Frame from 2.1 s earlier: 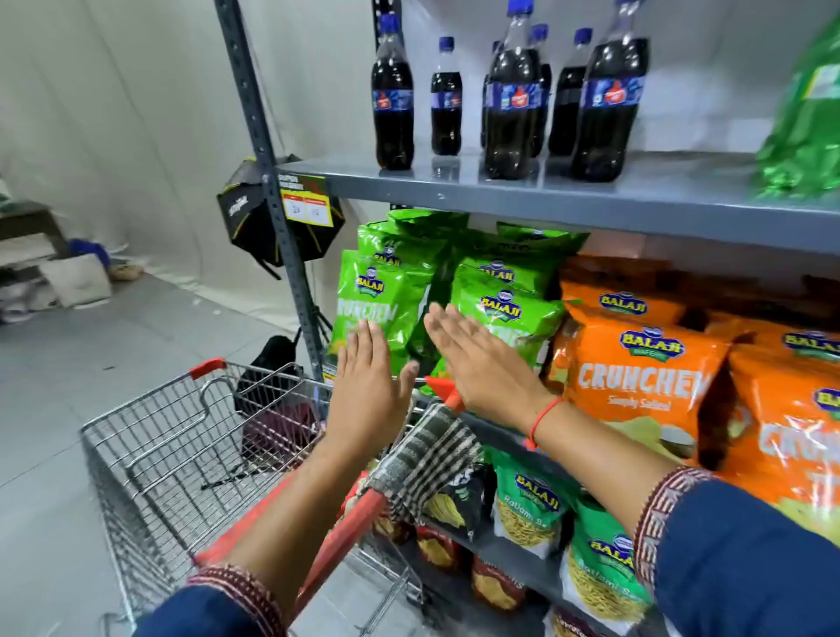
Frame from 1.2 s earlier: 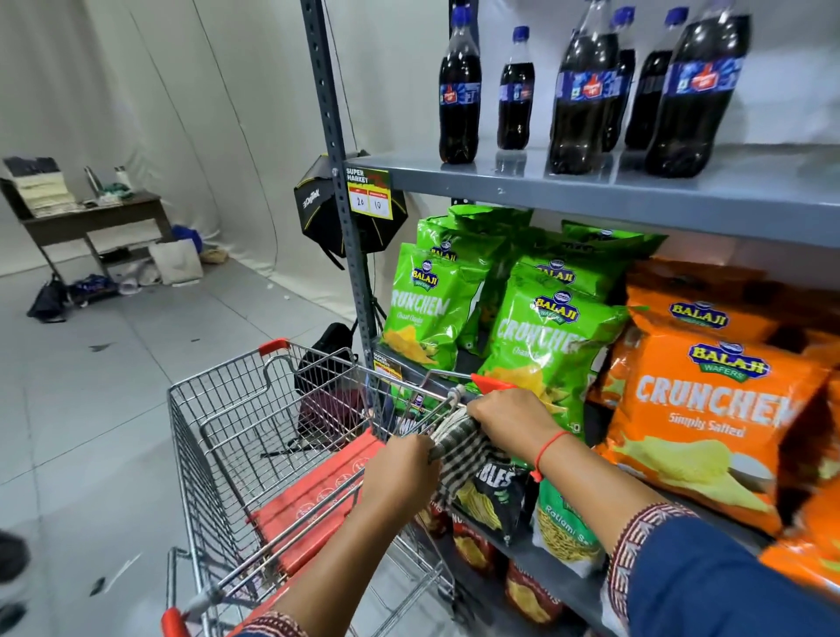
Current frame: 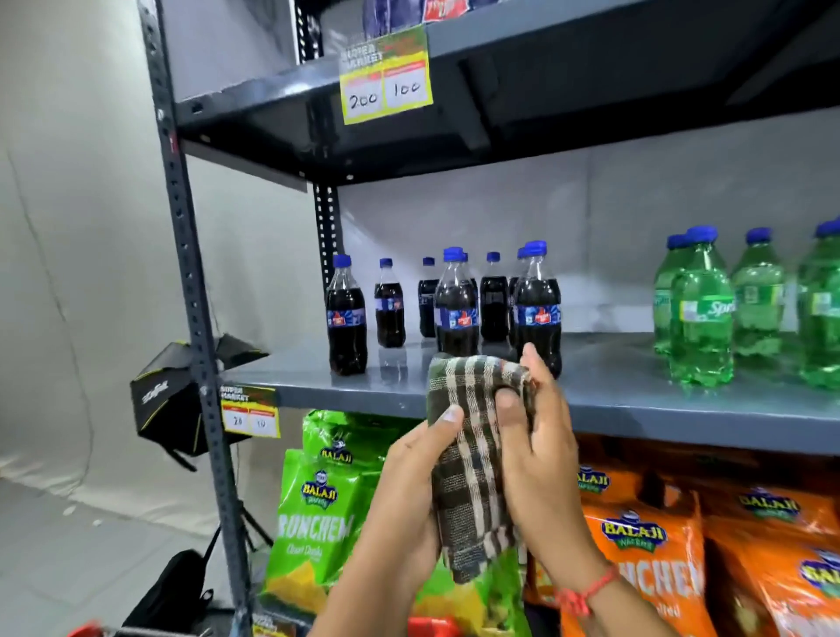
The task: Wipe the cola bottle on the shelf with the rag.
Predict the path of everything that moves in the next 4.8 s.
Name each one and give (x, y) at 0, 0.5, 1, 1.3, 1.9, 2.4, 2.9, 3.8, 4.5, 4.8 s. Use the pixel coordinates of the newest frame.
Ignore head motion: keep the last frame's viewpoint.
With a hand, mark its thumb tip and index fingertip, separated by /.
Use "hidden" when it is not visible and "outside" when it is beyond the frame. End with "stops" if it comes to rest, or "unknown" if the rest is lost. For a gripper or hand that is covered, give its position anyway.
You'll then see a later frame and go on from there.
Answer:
checkered rag: (472, 460) (421, 396) (472, 355) (472, 340) (468, 339) (468, 345) (447, 343) (459, 343) stops
left hand: (474, 424)/(495, 421) (440, 363)/(471, 367) (415, 197)/(435, 221) (472, 234)/(488, 251) stops
right hand: (493, 385)/(516, 341) (405, 429)/(436, 346) (460, 390)/(471, 312) (427, 352)/(448, 291) (442, 332)/(434, 269) (451, 329)/(438, 272) (461, 317)/(456, 261) (426, 358)/(439, 302) (455, 343)/(444, 283) (452, 340)/(450, 284)

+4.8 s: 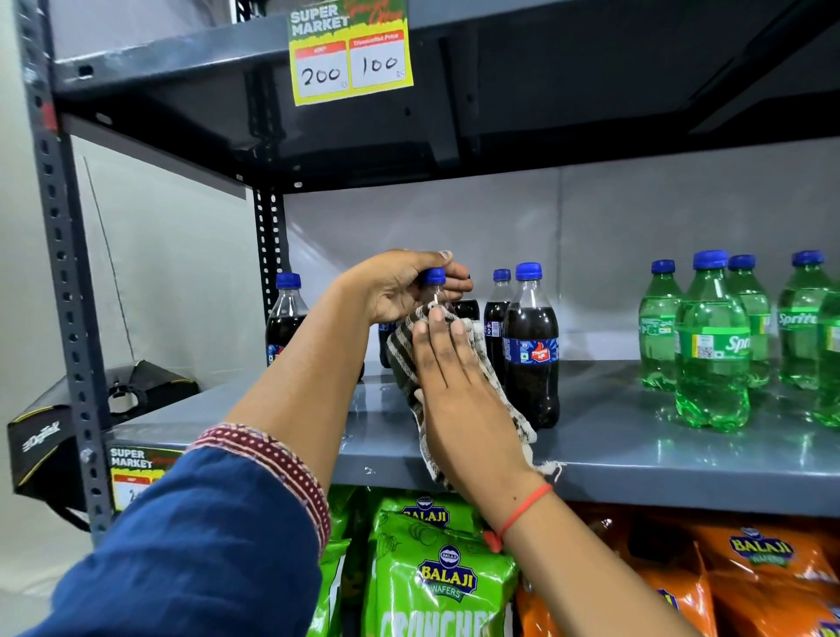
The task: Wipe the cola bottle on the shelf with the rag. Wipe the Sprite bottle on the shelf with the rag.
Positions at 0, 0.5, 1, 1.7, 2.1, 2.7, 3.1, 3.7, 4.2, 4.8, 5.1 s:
checkered rag: (446, 387) (437, 404) (519, 422) (539, 392) (531, 383) (526, 383) (524, 385) (528, 411) (555, 418) (775, 381) (750, 383)
left hand: (450, 259)/(467, 279) (454, 261)/(468, 279) (461, 224)/(463, 234) (535, 258)/(554, 269) (534, 257)/(553, 269) (535, 257)/(556, 270) (532, 260)/(553, 272) (536, 257)/(555, 270) (535, 257)/(547, 262) (734, 196)/(726, 218) (728, 244)/(749, 254)
right hand: (430, 381)/(429, 313) (444, 396)/(464, 323) (545, 433)/(537, 354) (541, 366)/(564, 305) (518, 345)/(535, 283) (521, 340)/(533, 276) (518, 349)/(522, 284) (518, 385)/(555, 309) (585, 403)/(586, 322) (794, 372)/(807, 274) (773, 367)/(732, 286)

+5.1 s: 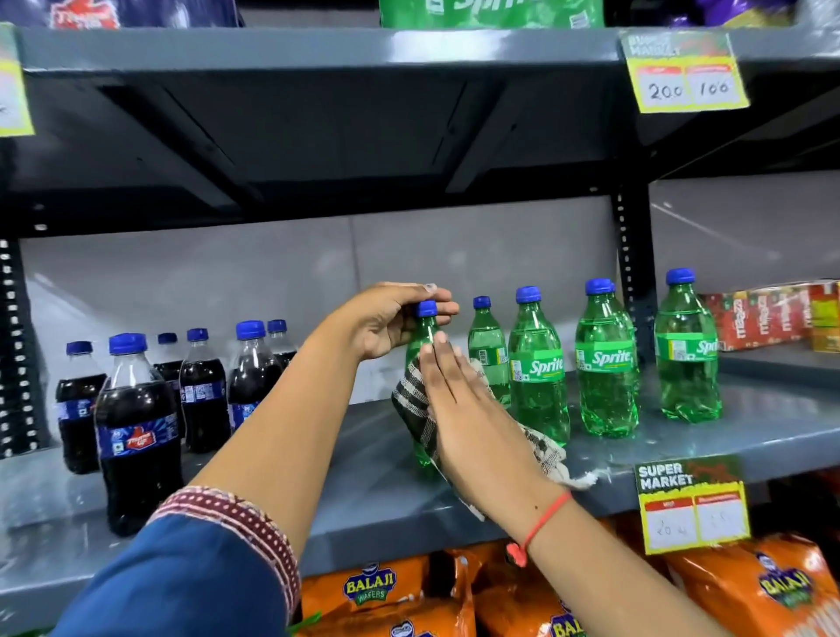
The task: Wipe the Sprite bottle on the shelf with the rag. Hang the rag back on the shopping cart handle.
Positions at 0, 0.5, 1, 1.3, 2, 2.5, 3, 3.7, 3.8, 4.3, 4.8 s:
checkered rag: (440, 420) (434, 422) (437, 413) (439, 404) (446, 451) (468, 462) (392, 601) outside outside hidden hidden
left hand: (435, 292)/(451, 299) (431, 293)/(447, 302) (433, 291)/(448, 303) (435, 292)/(450, 303) (436, 291)/(450, 302) (426, 295)/(433, 304) (365, 521)/(379, 474) unknown
right hand: (457, 403)/(422, 332) (448, 387)/(409, 327) (449, 377)/(408, 326) (450, 376)/(404, 330) (442, 440)/(404, 413) (458, 422)/(424, 370) (383, 508)/(395, 467) outside outside outside outside

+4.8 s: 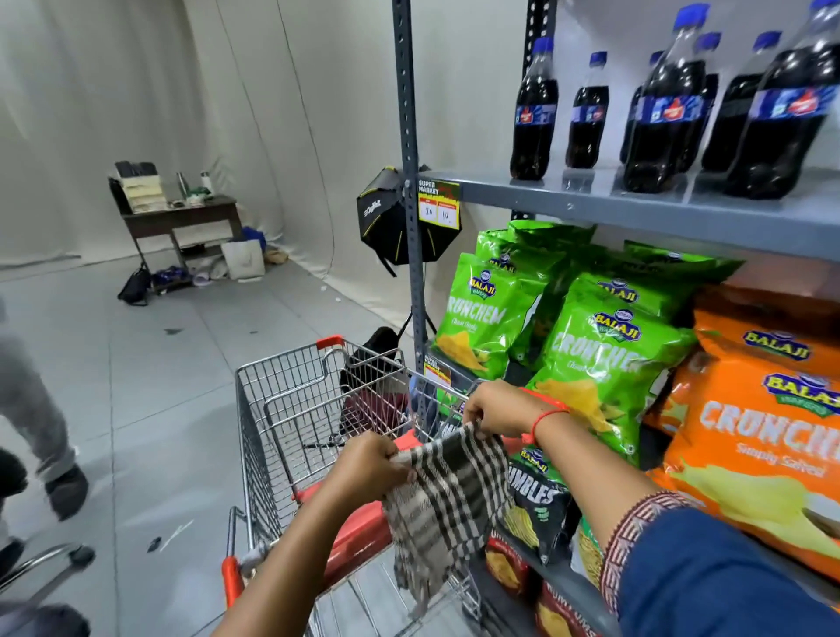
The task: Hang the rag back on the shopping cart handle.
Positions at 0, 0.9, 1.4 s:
checkered rag: (446, 499) (462, 499) (460, 488)
left hand: (409, 472)/(402, 481) (445, 528)/(409, 518) (425, 517)/(420, 504)
right hand: (487, 433)/(471, 433) (501, 461)/(468, 444) (494, 462)/(469, 452)

